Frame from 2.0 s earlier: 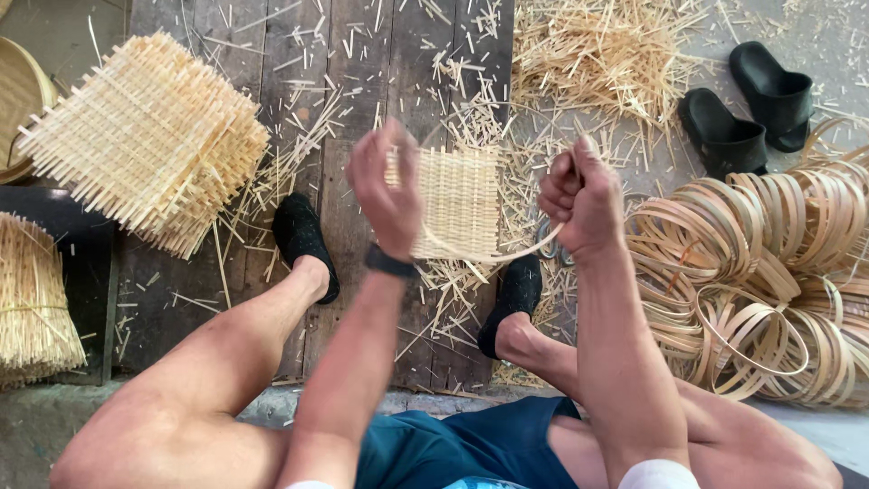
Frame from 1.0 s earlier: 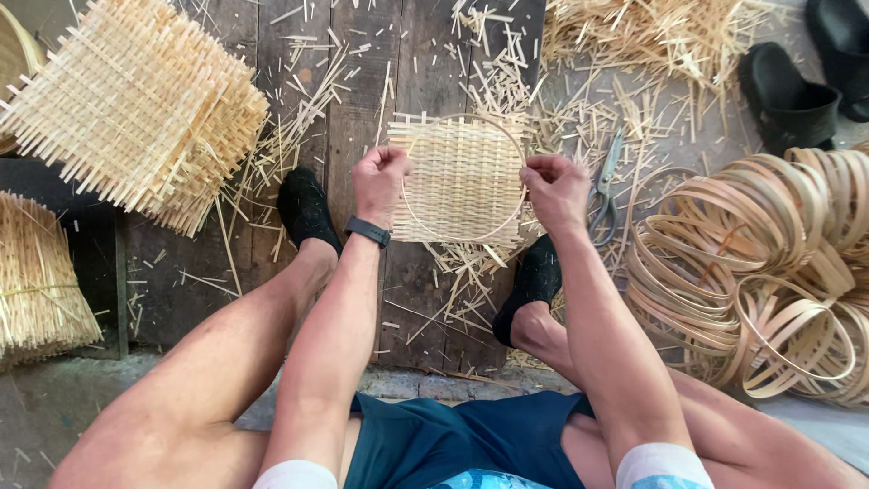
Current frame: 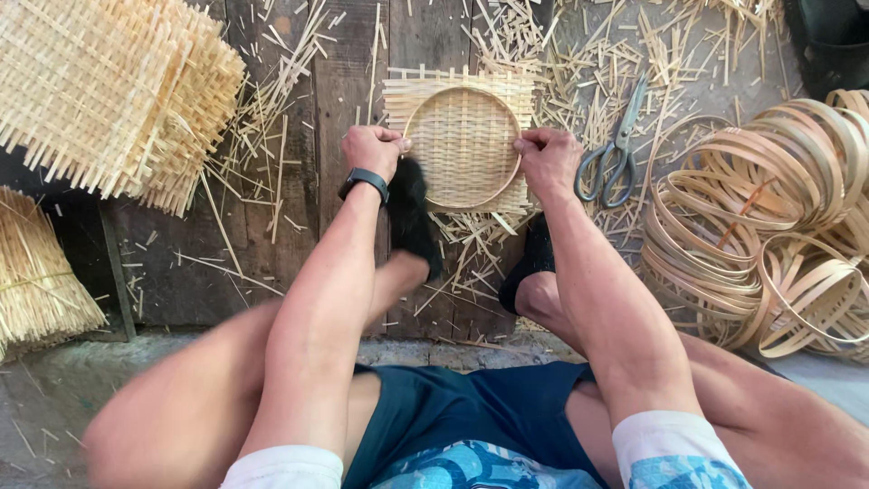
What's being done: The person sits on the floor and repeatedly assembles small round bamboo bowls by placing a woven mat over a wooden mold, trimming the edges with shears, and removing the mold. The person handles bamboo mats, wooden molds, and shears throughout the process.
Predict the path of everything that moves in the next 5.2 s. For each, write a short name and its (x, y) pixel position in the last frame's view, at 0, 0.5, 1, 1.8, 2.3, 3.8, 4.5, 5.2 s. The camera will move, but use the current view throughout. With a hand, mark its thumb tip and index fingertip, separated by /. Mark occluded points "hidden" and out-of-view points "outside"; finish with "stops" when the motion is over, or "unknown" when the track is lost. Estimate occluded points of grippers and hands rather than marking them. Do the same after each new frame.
thin bamboo hoop: (462, 148) (462, 148) (465, 132) (457, 142) (452, 148) (477, 130) (475, 140) (466, 146)
woven bamboo mat: (460, 144) (460, 144) (469, 115) (462, 138) (460, 145) (484, 126) (478, 137) hidden
round wooden mold: hidden hidden hidden hidden hidden (478, 129) (475, 138) (468, 145)
metal shears: (616, 147) (616, 147) (616, 147) (616, 147) (616, 147) (608, 175) (553, 146) (544, 137)
left hand: (407, 143)/(398, 138) (406, 138)/(399, 133) (460, 81)/(465, 68) (459, 75)/(455, 78) (458, 76)/(445, 84) (501, 165)/(503, 94) (500, 174)/(484, 102) (486, 192)/(493, 108)
right hand: (519, 142)/(525, 134) (520, 138)/(524, 131) (423, 180)/(423, 129) (479, 87)/(486, 100) (503, 88)/(501, 77) (589, 194)/(597, 185) (560, 162)/(586, 148) (570, 147)/(584, 140)

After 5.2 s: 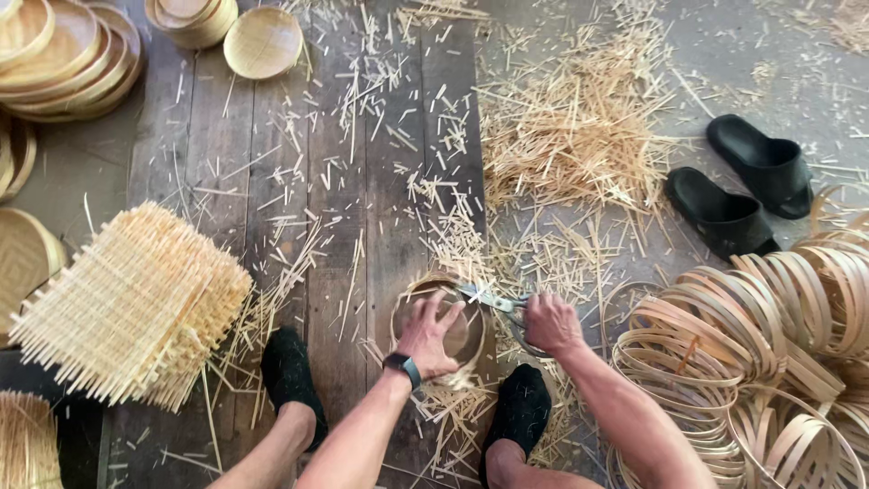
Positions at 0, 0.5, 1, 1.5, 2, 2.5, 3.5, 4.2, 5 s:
thin bamboo hoop: (437, 327) (441, 323) (439, 323) (447, 336) (442, 344) (431, 341) (435, 348) (428, 343) (441, 352)
round wooden mold: (439, 326) (442, 322) (440, 320) (448, 335) (443, 343) (432, 338) (436, 346) (431, 343) (443, 354)
metal shears: (505, 307) (508, 304) (503, 302) (496, 307) (506, 317) (500, 317) (489, 316) (522, 290) (553, 294)
left hand: (461, 364)/(454, 294) (454, 356)/(457, 299) (462, 347)/(451, 292) (451, 380)/(469, 320) (460, 369)/(452, 310) (459, 359)/(433, 305) (447, 386)/(456, 321) (444, 343)/(428, 301) (415, 309)/(412, 305)
right hand: (530, 313)/(540, 305) (528, 317)/(535, 303) (518, 319)/(530, 297) (522, 326)/(532, 301) (519, 329)/(537, 313) (522, 329)/(533, 316) (511, 329)/(528, 313) (536, 318)/(554, 316) (482, 346)/(487, 347)

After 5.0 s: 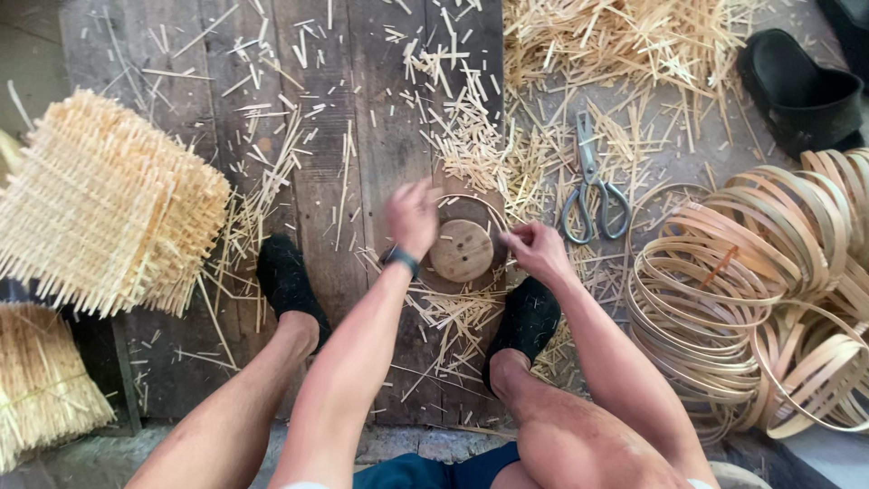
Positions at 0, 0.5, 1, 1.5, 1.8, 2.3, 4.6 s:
thin bamboo hoop: (459, 243) (459, 246) (462, 221) (499, 222) (440, 227) (408, 233) hidden
woven bamboo mat: hidden hidden hidden (496, 222) (440, 227) (408, 232) hidden
round wooden mold: (460, 246) (458, 249) (464, 225) (514, 239) (537, 251) (539, 263) (429, 237)
left hand: (431, 195)/(428, 190) (416, 239)/(409, 235) (435, 251)/(438, 251) (480, 238)/(479, 213) (395, 193)/(395, 205) (444, 271)/(442, 242) (196, 140)/(119, 79)
right hand: (504, 239)/(510, 240) (510, 244)/(510, 246) (497, 251)/(495, 253) (489, 251)/(516, 225) (576, 256)/(547, 234) (580, 272)/(559, 249) (491, 249)/(482, 254)

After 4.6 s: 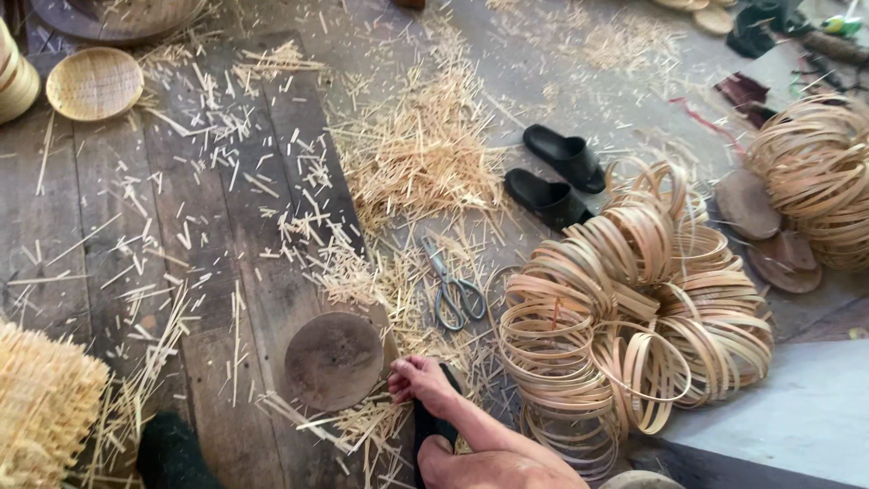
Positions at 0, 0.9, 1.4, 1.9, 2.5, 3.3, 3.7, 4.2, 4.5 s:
woven bamboo mat: hidden (133, 342) (342, 355) (346, 355) (361, 348) stops
thin bamboo hoop: hidden hidden hidden hidden (677, 383) (429, 329) (387, 334) (357, 325) (352, 313)
left hand: (115, 322)/(53, 287) (109, 356)/(44, 353) (310, 366)/(298, 361) (313, 374)/(301, 372) (278, 359)/(240, 356) (348, 270)/(372, 279) (303, 291)/(310, 302) (268, 282)/(262, 324) (265, 290)/(276, 305)
right hand: (398, 362)/(393, 370) (432, 342)/(424, 345) (394, 335)/(395, 327) (392, 338)/(400, 326) (655, 391)/(679, 374) (501, 366)/(494, 340) (426, 258)/(446, 294) (421, 250)/(449, 287) (420, 265)/(416, 274)

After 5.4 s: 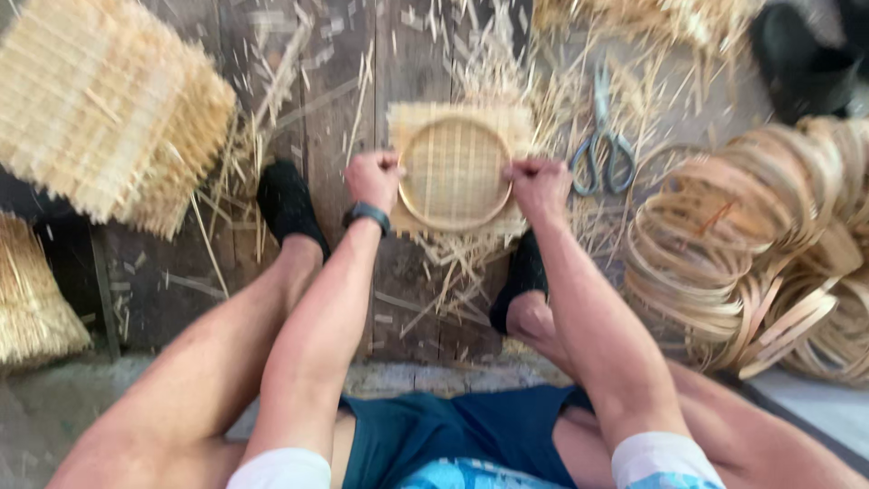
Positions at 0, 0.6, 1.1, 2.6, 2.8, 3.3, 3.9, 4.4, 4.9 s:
round wooden mold: hidden hidden hidden hidden hidden hidden (445, 188) (457, 167) (453, 179)
metal shears: (600, 133) (600, 133) (600, 133) (600, 133) (600, 133) (600, 133) (600, 133) (588, 168) (518, 199)
woven bamboo mat: (458, 168) (458, 168) (458, 168) (446, 149) (449, 149) (446, 162) (461, 194) (474, 156) (465, 176)
thin bamboo hoop: (455, 173) (460, 169) (457, 171) (448, 166) (449, 165) (443, 177) (446, 192) (457, 167) (453, 180)
left hand: (402, 169)/(396, 154) (406, 164)/(403, 151) (404, 169)/(397, 160) (446, 108)/(448, 111) (451, 109)/(441, 120) (444, 118)/(435, 134) (442, 246)/(445, 227) (479, 197)/(467, 138) (477, 200)/(449, 146)
right hand: (508, 170)/(516, 161) (512, 172)/(520, 162) (509, 175)/(516, 167) (460, 110)/(458, 111) (465, 102)/(463, 113) (464, 114)/(472, 134) (591, 202)/(598, 204) (573, 192)/(576, 188) (509, 214)/(514, 226)

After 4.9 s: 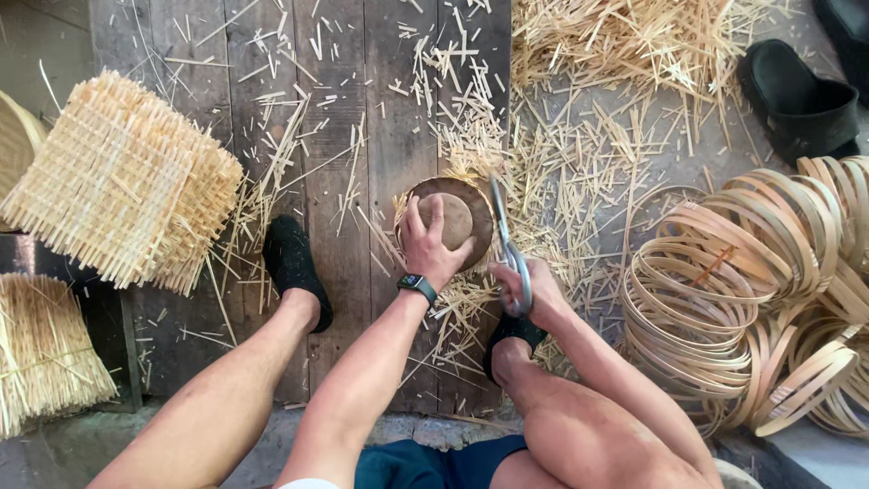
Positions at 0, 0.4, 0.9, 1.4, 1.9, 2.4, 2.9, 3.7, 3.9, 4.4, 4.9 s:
metal shears: (506, 247) (541, 239) (526, 216) (520, 220) (534, 222) (526, 219) (513, 214) (518, 215) (516, 213) (527, 215) (531, 206)
left hand: (473, 243)/(440, 193) (489, 248)/(459, 197) (480, 257)/(474, 205) (466, 273)/(475, 215) (472, 267)/(456, 203) (474, 271)/(448, 201) (476, 268)/(459, 204) (472, 262)/(454, 202) (462, 270)/(465, 210) stops
right hand: (500, 261)/(507, 272) (540, 263)/(571, 245) (544, 233)/(568, 220) (543, 231)/(560, 220) (549, 231)/(567, 221) (542, 233)/(560, 212) (534, 231)/(555, 212) (537, 228)/(557, 211) (539, 225)/(556, 210) (550, 227)/(563, 218) (551, 228)/(570, 223)

